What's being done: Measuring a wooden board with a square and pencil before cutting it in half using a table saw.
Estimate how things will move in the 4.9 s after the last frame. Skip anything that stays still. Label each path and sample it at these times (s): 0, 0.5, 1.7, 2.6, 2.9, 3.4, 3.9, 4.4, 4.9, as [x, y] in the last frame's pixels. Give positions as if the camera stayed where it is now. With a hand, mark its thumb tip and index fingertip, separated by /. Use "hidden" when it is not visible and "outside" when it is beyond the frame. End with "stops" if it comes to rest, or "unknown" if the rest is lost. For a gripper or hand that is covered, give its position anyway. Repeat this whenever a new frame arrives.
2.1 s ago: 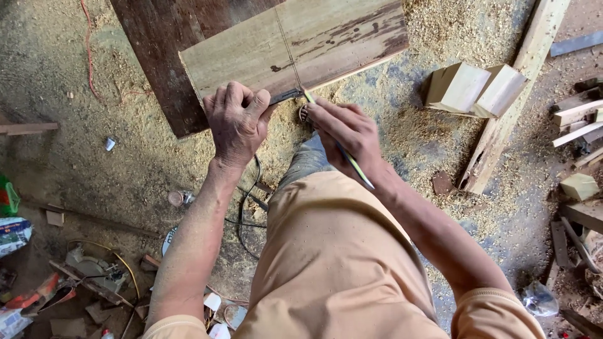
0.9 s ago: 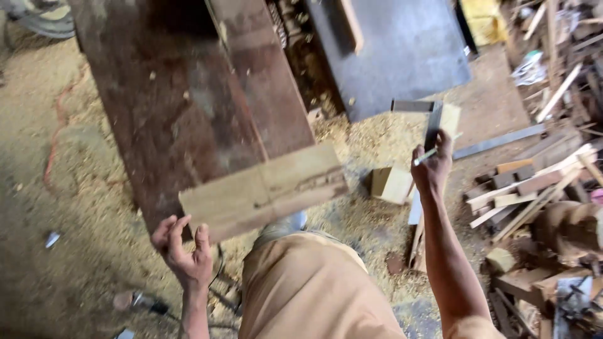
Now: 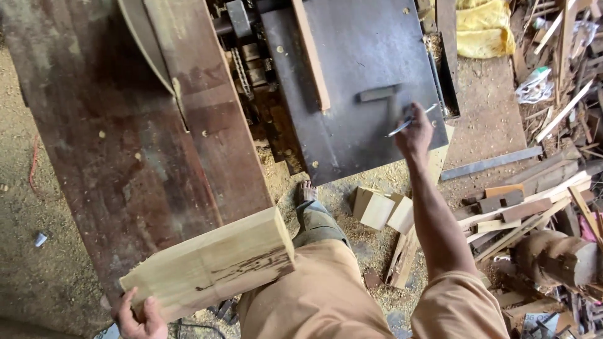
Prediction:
thick pale wooden board: [209, 265] [209, 268] [189, 149] [177, 130] [175, 129] [170, 124] [173, 128] [167, 127] [149, 100]
metal try square: [393, 105] [395, 120] stops
light green pencil: [412, 121] [444, 83] hidden hidden hidden hidden hidden hidden hidden
left hand: [150, 296]/[135, 291] [146, 297]/[131, 288] [111, 183]/[101, 174] [95, 161]/[88, 151] [93, 159]/[85, 147] [88, 155]/[68, 139] [152, 177]/[100, 117] [139, 181]/[111, 123] [121, 152]/[106, 116]
right hand: [413, 116]/[414, 105] [462, 107]/[445, 86] [221, 174]/[225, 108] [214, 160]/[214, 88] [213, 156]/[208, 86] [213, 153]/[208, 84] [207, 154]/[179, 85] [218, 152]/[195, 90] [193, 142]/[202, 97]

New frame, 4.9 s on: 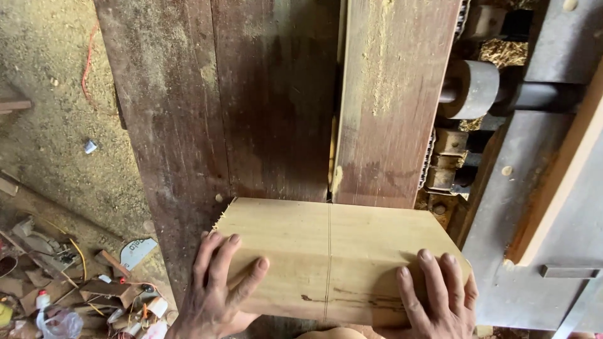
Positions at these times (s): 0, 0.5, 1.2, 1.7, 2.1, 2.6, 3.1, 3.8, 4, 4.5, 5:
thick pale wooden board: [330, 259] [331, 251] [333, 246] [326, 264] [327, 264] [328, 254] [327, 259] [328, 259] [328, 257] [327, 252] [328, 249]
left hand: [252, 262]/[261, 258] [260, 255]/[262, 250] [259, 263]/[264, 246] [260, 277]/[259, 255] [264, 261]/[260, 232] [269, 259]/[260, 226] [270, 265]/[262, 234] [270, 259]/[263, 228] [269, 261]/[262, 229] [266, 261]/[261, 227] [264, 259]/[262, 223]
right hand: [366, 328]/[402, 269] [370, 324]/[405, 262] [377, 320]/[410, 257] [372, 303]/[406, 248] [364, 303]/[409, 258] [365, 287]/[407, 249] [367, 289]/[407, 253] [369, 292]/[407, 258] [370, 290]/[408, 250] [369, 284]/[410, 237] [370, 281]/[411, 231]

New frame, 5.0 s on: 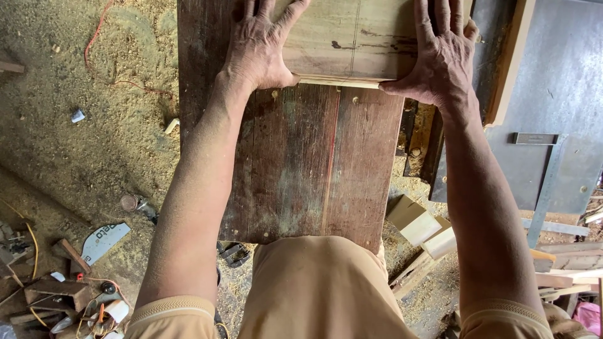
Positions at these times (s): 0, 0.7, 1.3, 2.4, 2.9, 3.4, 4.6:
thick pale wooden board: [354, 38] [356, 27] [356, 25] [360, 5] [360, 4] outside outside
left hand: [293, 79]/outside [297, 73]/outside [298, 63]/outside [299, 49]/outside [302, 46]/outside [308, 40]/outside [299, 22]/outside
right hand: [383, 88]/outside [386, 79]/outside [387, 72]/outside [387, 58]/outside [387, 54]/outside [389, 47]/outside [389, 28]/outside

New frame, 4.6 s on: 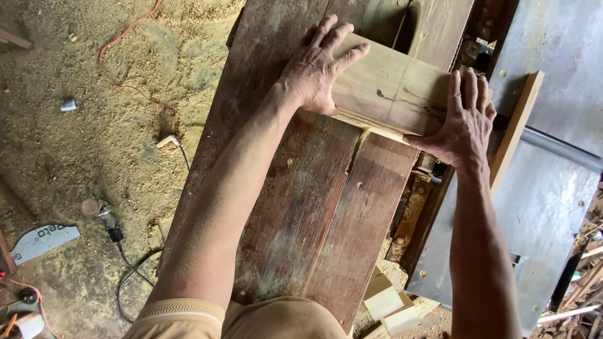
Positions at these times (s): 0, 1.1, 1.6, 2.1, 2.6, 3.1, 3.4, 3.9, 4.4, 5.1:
thick pale wooden board: [396, 89] [405, 65] [395, 89] [322, 266] [320, 278] [329, 260] [332, 248] [350, 211] [359, 175] [361, 165]
left hand: [331, 111]/[367, 45] [340, 85]/[376, 18] [325, 104]/[360, 51] [252, 272]/[266, 221] [242, 195]/[255, 178] [265, 192]/[267, 200] [264, 169]/[265, 171] [288, 225]/[319, 180] [303, 194]/[325, 137] [308, 185]/[328, 129]
right hand: [405, 140]/[457, 70] [414, 118]/[466, 45] [404, 142]/[459, 70] [379, 299]/[393, 272] [417, 267]/[409, 246] [411, 264]/[413, 236] [416, 241]/[422, 219] [371, 257]/[402, 209] [374, 223]/[412, 167] [374, 212]/[413, 156]

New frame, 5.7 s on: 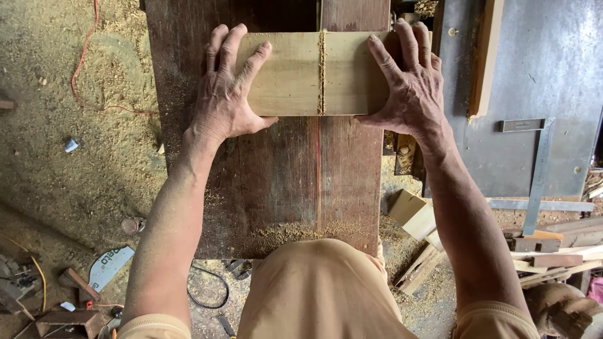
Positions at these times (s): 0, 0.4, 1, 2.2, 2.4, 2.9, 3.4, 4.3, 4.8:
thick pale wooden board: [321, 73] [322, 71] [321, 58] [323, 21] [322, 18] [318, 6] outside hidden hidden
short pale wooden block: hidden hidden hidden hidden hidden hidden hidden [275, 96] [272, 256]
short pale wooden block: hidden hidden hidden hidden hidden hidden hidden [374, 82] [340, 242]
left hand: [279, 119]/[266, 44] [279, 114]/[268, 40] [275, 105]/[267, 26] [272, 75]/outside [270, 72]/outside [274, 59]/outside [288, 48]/outside [264, 142]/[251, 77] [293, 279]/[258, 243]
right hand: [357, 121]/[371, 38] [357, 117]/[373, 34] [358, 109]/[373, 19] [361, 75]/outside [358, 72]/outside [353, 62]/outside [353, 55]/outside [373, 140]/[383, 72] [322, 278]/[349, 236]

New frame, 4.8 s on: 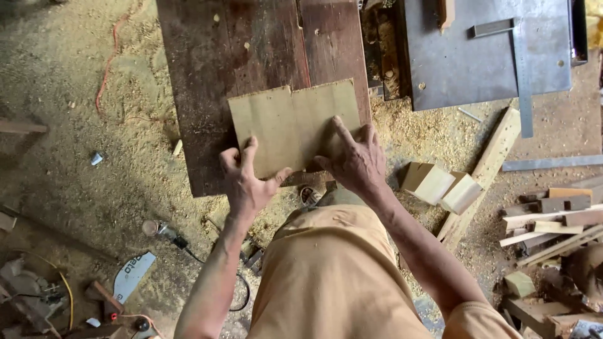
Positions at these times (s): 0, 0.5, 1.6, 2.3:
short pale wooden block: [264, 130] [270, 136] [276, 146] [273, 140]
left hand: [288, 165]/[253, 136] [291, 121]/[269, 90] [296, 134]/[273, 102] [308, 123]/[285, 94]
right hand: [316, 163]/[335, 118] [305, 179]/[315, 126] [305, 183]/[312, 138] [299, 181]/[313, 139]

